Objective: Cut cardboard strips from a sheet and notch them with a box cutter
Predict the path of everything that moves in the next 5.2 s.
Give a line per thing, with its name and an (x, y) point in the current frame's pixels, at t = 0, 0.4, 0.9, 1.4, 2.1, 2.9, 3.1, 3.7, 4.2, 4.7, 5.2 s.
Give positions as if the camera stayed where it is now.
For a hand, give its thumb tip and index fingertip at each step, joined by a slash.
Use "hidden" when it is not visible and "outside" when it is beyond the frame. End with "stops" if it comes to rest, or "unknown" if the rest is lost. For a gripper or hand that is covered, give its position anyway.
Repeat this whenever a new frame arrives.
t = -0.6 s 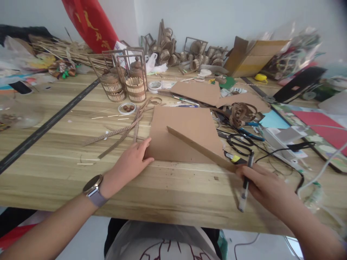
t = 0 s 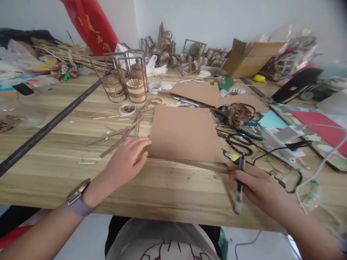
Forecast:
wide brown cardboard strip: (190, 163) (185, 161) (194, 191) (214, 193) (181, 149) (185, 153) stops
black and clear pen: (240, 184) (227, 178) (247, 212) (277, 212) (217, 151) (221, 156) (225, 158) (227, 158) (229, 160) (232, 161) (232, 161)
left hand: (145, 152)/(151, 143) (146, 161)/(148, 165) (144, 193)/(151, 199) (167, 190)/(170, 195) (152, 152)/(155, 141) (156, 158)/(160, 148) (157, 159)/(164, 150) (155, 160)/(163, 151) (154, 159)/(162, 151) (152, 158)/(161, 151) (151, 159)/(161, 151)
right hand: (241, 179)/(233, 184) (231, 176)/(221, 177) (246, 204)/(238, 208) (274, 201)/(268, 207) (213, 150)/(213, 148) (213, 156)/(214, 150) (217, 158)/(218, 156) (220, 159)/(219, 158) (224, 160)/(221, 160) (224, 161)/(225, 161) (226, 161)/(225, 162)

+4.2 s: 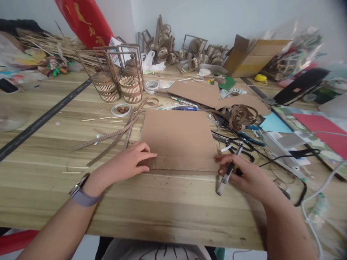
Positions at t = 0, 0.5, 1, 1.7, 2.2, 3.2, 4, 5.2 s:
left hand: (147, 167)/(157, 157) (145, 165)/(156, 157) (144, 166)/(156, 157) (138, 166)/(150, 156) stops

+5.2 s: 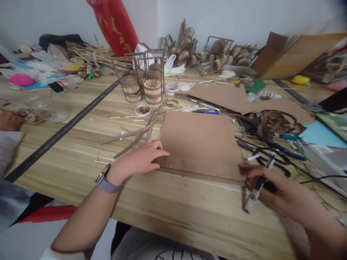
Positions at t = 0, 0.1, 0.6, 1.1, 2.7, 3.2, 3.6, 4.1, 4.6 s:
wide brown cardboard strip: (200, 168) (199, 168) (204, 170) (208, 170) (206, 170) (203, 169) stops
black and clear pen: (260, 183) (259, 183) (259, 183) (257, 182) hidden (247, 204) (240, 199) (263, 205) outside
left hand: (156, 164)/(169, 156) (156, 164)/(172, 154) (160, 162)/(177, 165) (174, 156)/(205, 167) (181, 163)/(221, 182) (194, 165)/(219, 175) (192, 163)/(219, 176) (176, 158)/(221, 179) (178, 165)/(221, 176)

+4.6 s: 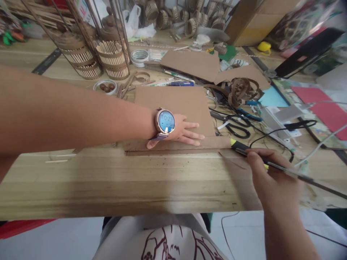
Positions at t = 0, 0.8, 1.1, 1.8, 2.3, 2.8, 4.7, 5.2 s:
wide brown cardboard strip: (179, 145) (179, 145) (177, 145) (179, 145) (178, 145) (181, 145) (187, 144) (187, 143)
black and clear pen: (290, 173) (208, 164) (226, 160) (218, 171) (214, 161) (256, 169) (149, 169) (148, 170)
left hand: (156, 145)/(197, 147) (150, 142)/(197, 146) (149, 144)/(198, 146) (154, 143)/(197, 147) (154, 143)/(196, 147) (154, 142)/(198, 147) (184, 152)/(200, 142) (175, 154)/(201, 143)
right hand: (247, 151)/(244, 153) (181, 156)/(181, 158) (197, 153)/(197, 154) (188, 159)/(188, 161) (187, 153)/(187, 156) (228, 156)/(227, 157) (132, 157)/(128, 159) (130, 158)/(127, 159)

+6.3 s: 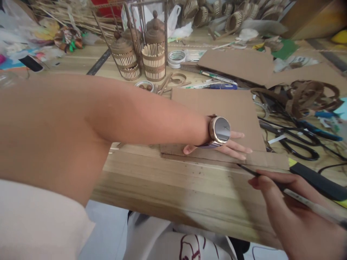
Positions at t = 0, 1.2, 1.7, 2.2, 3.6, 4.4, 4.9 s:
wide brown cardboard strip: (222, 155) (222, 156) (220, 156) (216, 155) (212, 156) (222, 144) (207, 123)
black and clear pen: (293, 195) (198, 174) (230, 181) outside outside (337, 178) (250, 119)
left hand: (191, 152)/(245, 160) (193, 157)/(244, 156) (194, 156)/(242, 159) (194, 151)/(241, 159) (186, 152)/(243, 159) (184, 148)/(228, 139) (185, 191)/(198, 170)
right hand: (254, 175)/(251, 178) (175, 162)/(171, 162) (197, 166)/(193, 164) (334, 189)/(322, 187) (326, 188)/(326, 187) (289, 162)/(289, 162) (265, 116)/(260, 111)

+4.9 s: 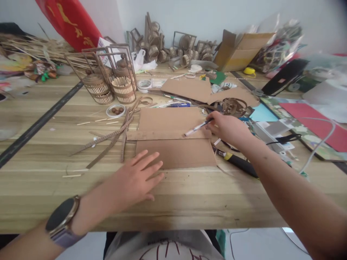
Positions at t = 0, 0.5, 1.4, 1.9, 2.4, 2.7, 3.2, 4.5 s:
black and clear pen: (198, 128) (180, 121) stops
yellow and black box cutter: (236, 162) (236, 162) (292, 192) (201, 155) (199, 160) (202, 159) (224, 142) (203, 157)
left hand: (154, 197)/(163, 175) (163, 201)/(170, 180) (171, 181)/(170, 171) (171, 172)/(173, 160) (169, 166)/(172, 160) (166, 162)/(169, 157) (164, 158)/(166, 155) (172, 140)/(167, 126)
right hand: (207, 124)/(205, 121) (223, 142)/(229, 146) (272, 174)/(279, 189) (193, 141)/(187, 137) (192, 150)/(191, 146) (196, 150)/(192, 142) (218, 135)/(221, 129) (196, 147)/(192, 140)

